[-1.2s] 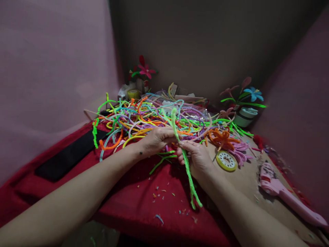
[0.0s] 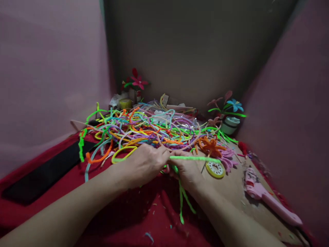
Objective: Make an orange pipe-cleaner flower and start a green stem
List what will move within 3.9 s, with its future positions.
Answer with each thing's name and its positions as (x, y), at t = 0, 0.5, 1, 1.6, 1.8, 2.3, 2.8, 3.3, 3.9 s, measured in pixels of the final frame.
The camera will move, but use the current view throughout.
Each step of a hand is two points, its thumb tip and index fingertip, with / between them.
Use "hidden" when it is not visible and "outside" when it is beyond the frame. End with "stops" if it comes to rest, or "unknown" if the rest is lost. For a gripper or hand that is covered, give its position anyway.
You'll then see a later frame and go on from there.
twisted green pipe cleaners: (172, 163) (166, 161) (173, 155) (168, 159) (168, 156) (169, 153) (169, 155) (167, 159) (169, 155)
left hand: (162, 158)/(162, 162) (164, 159)/(158, 161) (169, 147)/(169, 147) (166, 159)/(159, 164) (168, 157)/(163, 161) (170, 155)/(164, 159) (169, 155)/(164, 158) (166, 158)/(163, 162) (170, 155)/(166, 157)

